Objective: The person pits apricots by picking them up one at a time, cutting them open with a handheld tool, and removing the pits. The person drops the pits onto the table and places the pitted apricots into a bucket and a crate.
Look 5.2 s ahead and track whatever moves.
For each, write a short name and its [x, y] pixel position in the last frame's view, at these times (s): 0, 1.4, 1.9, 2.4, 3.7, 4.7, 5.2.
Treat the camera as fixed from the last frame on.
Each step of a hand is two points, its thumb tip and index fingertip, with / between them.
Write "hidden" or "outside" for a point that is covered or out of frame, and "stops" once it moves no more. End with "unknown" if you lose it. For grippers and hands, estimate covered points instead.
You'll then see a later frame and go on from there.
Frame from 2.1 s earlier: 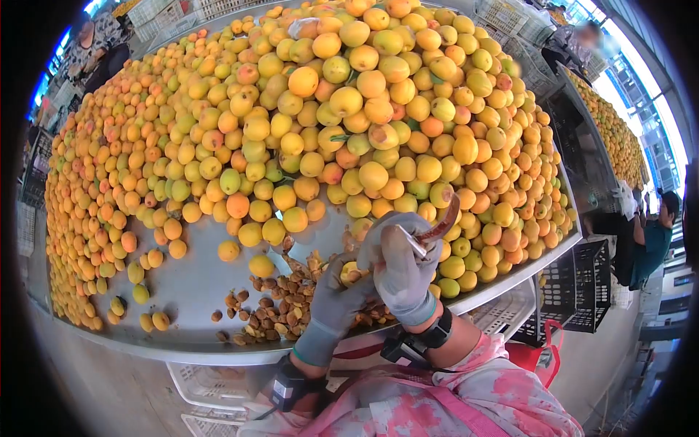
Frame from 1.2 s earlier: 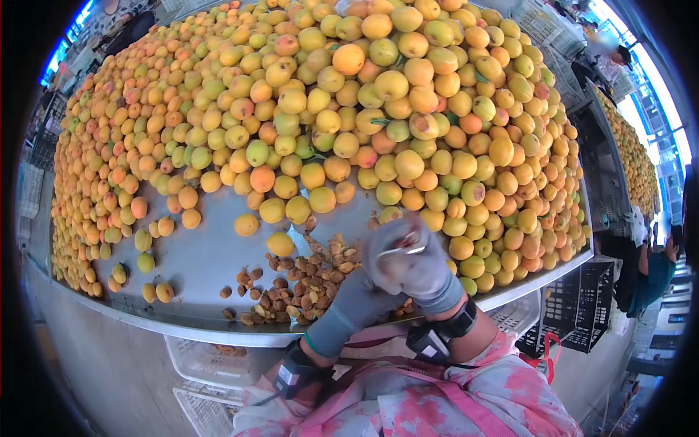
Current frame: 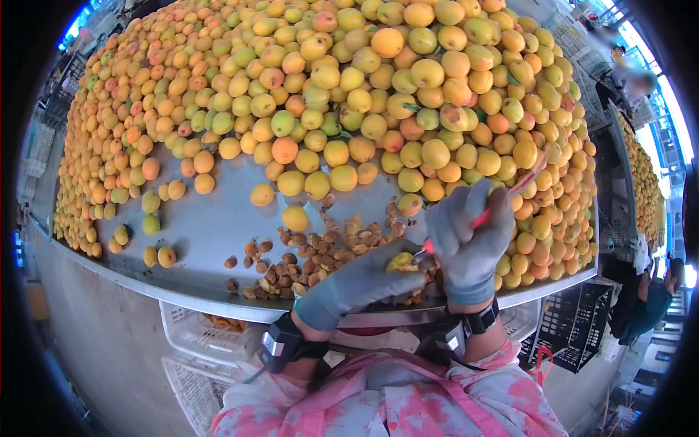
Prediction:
red-handled curved pitting knife: [481, 219] [395, 244] [444, 241] [434, 278] [491, 199] [370, 418] outside
yellow apricot with a trimmed patch: [402, 264] [326, 258] [224, 331] hidden hidden [333, 404] outside
left hand: [421, 273]/[426, 257] [306, 237]/[323, 230] [212, 327]/[219, 305] [191, 336]/[188, 323] [356, 230]/[358, 206] [324, 418]/[327, 382] outside/[345, 420]
right hand: [497, 195]/[466, 202] [381, 261]/[382, 246] [427, 250]/[422, 238] [425, 291]/[419, 274] [475, 210]/[494, 189] [362, 423]/[352, 393] outside

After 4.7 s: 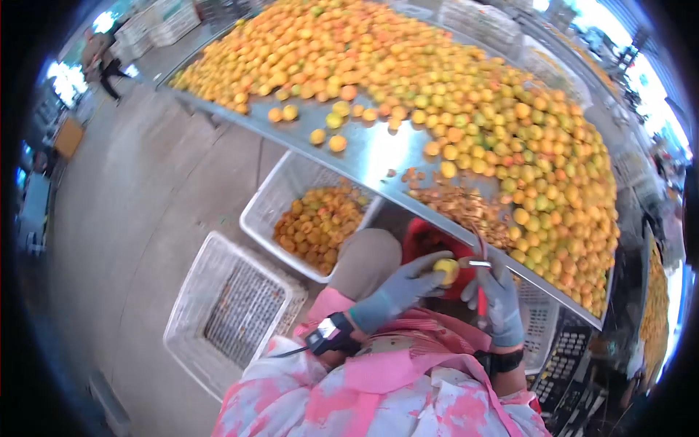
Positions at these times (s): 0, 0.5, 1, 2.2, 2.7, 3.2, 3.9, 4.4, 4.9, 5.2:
red-handled curved pitting knife: [482, 273] [497, 299] [512, 312] [525, 312] [527, 313] [520, 313] [513, 297] [508, 296] [508, 296] [506, 302]
yellow apricot with a trimmed patch: [446, 271] [463, 286] [467, 297] [483, 301] [484, 302] [482, 303] [486, 282] [489, 276] [492, 271] [493, 267]
left hand: [439, 275]/[445, 255] [460, 285]/[468, 264] [469, 294]/[472, 278] [487, 289]/[491, 285] [488, 289]/[492, 288] [484, 290]/[490, 291] [485, 275]/[492, 265] [485, 274]/[492, 255] [490, 274]/[494, 250] [489, 273]/[493, 247]
right hand: [481, 267]/[477, 247] [499, 311]/[491, 308] [514, 323]/[511, 311] [527, 325]/[522, 316] [530, 324]/[524, 316] [523, 324]/[519, 316] [513, 308]/[505, 301] [512, 300]/[500, 303] stops

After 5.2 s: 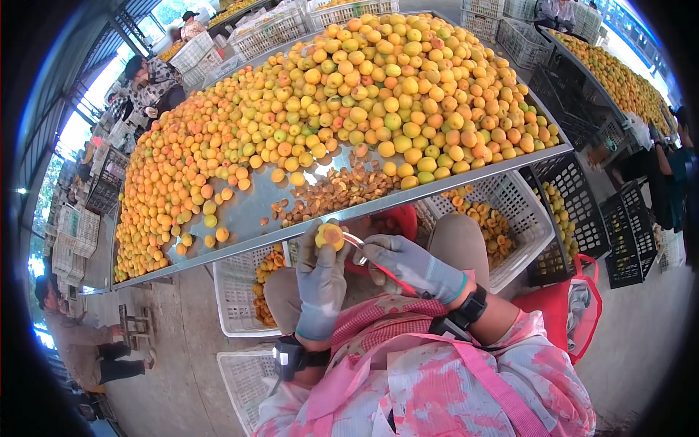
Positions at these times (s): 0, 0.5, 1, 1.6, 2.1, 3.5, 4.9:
red-handled curved pitting knife: [366, 255] [367, 256] [370, 253] [370, 256] [371, 258] [362, 223] [366, 231]
yellow apricot with a trimmed patch: [330, 238] [332, 239] [333, 234] [337, 234] [338, 235] [347, 246] [341, 261]
left hand: [326, 248]/[318, 223] [317, 243]/[321, 224] [323, 242]/[324, 222] [342, 241]/[328, 223] [347, 243]/[330, 224] [360, 256]/[341, 227] [355, 276]/[339, 244]
right hand: [368, 248]/[362, 262] [372, 248]/[365, 264] [373, 246]/[366, 261] [372, 252]/[363, 264] [375, 245]/[366, 265] [350, 242]/[356, 219] [361, 238]/[356, 233]

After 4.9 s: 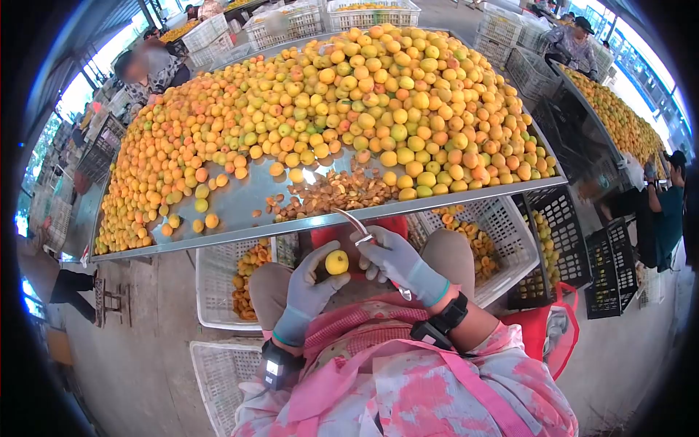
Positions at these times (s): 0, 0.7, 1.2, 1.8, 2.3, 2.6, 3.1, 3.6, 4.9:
red-handled curved pitting knife: [366, 235] [349, 233] [344, 194] [346, 157] [334, 163] [337, 168] [334, 163] [348, 164] [348, 159]
yellow apricot with a trimmed patch: [336, 262] [334, 243] [337, 211] [337, 170] [326, 174] [331, 177] [328, 176] [324, 163] [323, 161]
left hand: [348, 278]/[336, 245] [343, 254]/[339, 226] [346, 221]/[329, 194] [345, 180]/[331, 160] [332, 180]/[323, 166] [333, 180]/[332, 170] [335, 183]/[330, 172] [326, 167]/[323, 156] [317, 159]/[320, 155]
right hand: [361, 242]/[354, 236] [346, 239]/[337, 228] [342, 205]/[343, 187] [340, 160]/[342, 153] [332, 157]/[332, 168] [333, 156]/[335, 169] [339, 154]/[336, 170] [338, 171]/[341, 165] [340, 166]/[337, 161]

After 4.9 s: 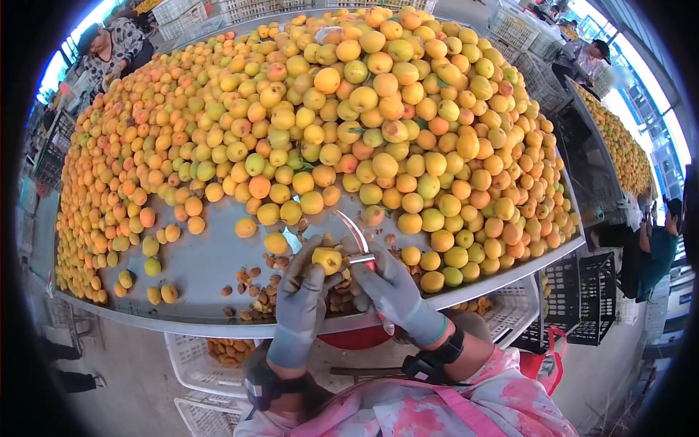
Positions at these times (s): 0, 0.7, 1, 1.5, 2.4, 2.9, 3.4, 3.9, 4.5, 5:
red-handled curved pitting knife: [367, 257] [356, 279] [356, 279] [347, 292] [342, 295] [349, 268] [345, 273] [337, 271] [330, 271] [340, 277]
yellow apricot with a trimmed patch: [327, 260] [308, 255] [310, 256] [304, 250] [314, 250] [324, 260] [327, 267] [321, 265] [313, 264] [319, 269]
left hand: [320, 266]/[318, 239] [295, 260]/[297, 235] [298, 261]/[300, 236] [304, 260]/[292, 233] [307, 261]/[301, 235] [314, 267]/[315, 239] [319, 270]/[317, 241] [316, 265]/[324, 246] [315, 269]/[315, 247] [329, 280]/[326, 260]
right hand: [355, 272]/[348, 255] [354, 298]/[354, 272] [353, 296]/[356, 272] [359, 278]/[337, 307] [351, 288]/[332, 297] [350, 286]/[350, 240] [343, 296]/[340, 247] [336, 289]/[336, 244] [331, 290]/[333, 243] [338, 297]/[332, 247]

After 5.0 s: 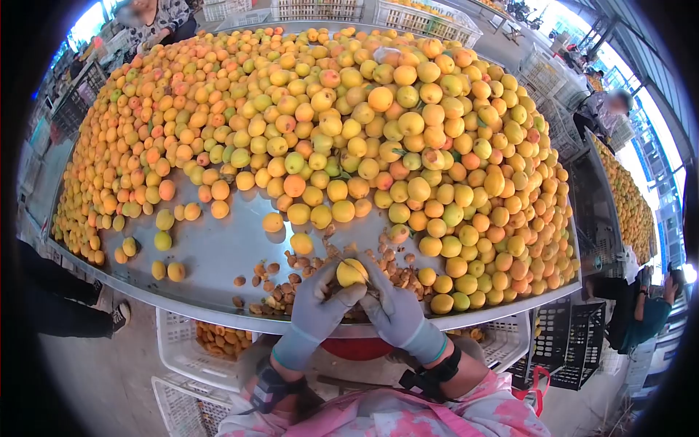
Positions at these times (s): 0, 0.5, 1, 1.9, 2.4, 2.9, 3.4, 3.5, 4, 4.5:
red-handled curved pitting knife: [369, 284] [367, 284] [372, 286] [364, 282] [364, 284] [359, 281] [351, 282] [353, 284] [367, 293] [366, 293]
yellow apricot with a trimmed patch: [352, 273] [350, 274] [356, 275] [348, 273] [348, 274] [346, 277] [341, 280] [343, 283] [352, 287] [348, 285]
left hand: [362, 285]/[359, 266] [356, 283]/[351, 269] [357, 282]/[364, 266] [349, 277]/[350, 259] [356, 285]/[353, 270] [365, 285]/[349, 266] [360, 285]/[351, 278] [360, 285]/[352, 281] [375, 294]/[372, 285] [364, 299]/[354, 281]
right hand: [363, 303]/[367, 255] [364, 302]/[369, 255] [367, 302]/[375, 255] [359, 299]/[366, 252] [357, 299]/[364, 253] [359, 302]/[363, 255] [351, 306]/[354, 259] [353, 308]/[355, 263] [367, 313]/[362, 267] [362, 309]/[360, 261]

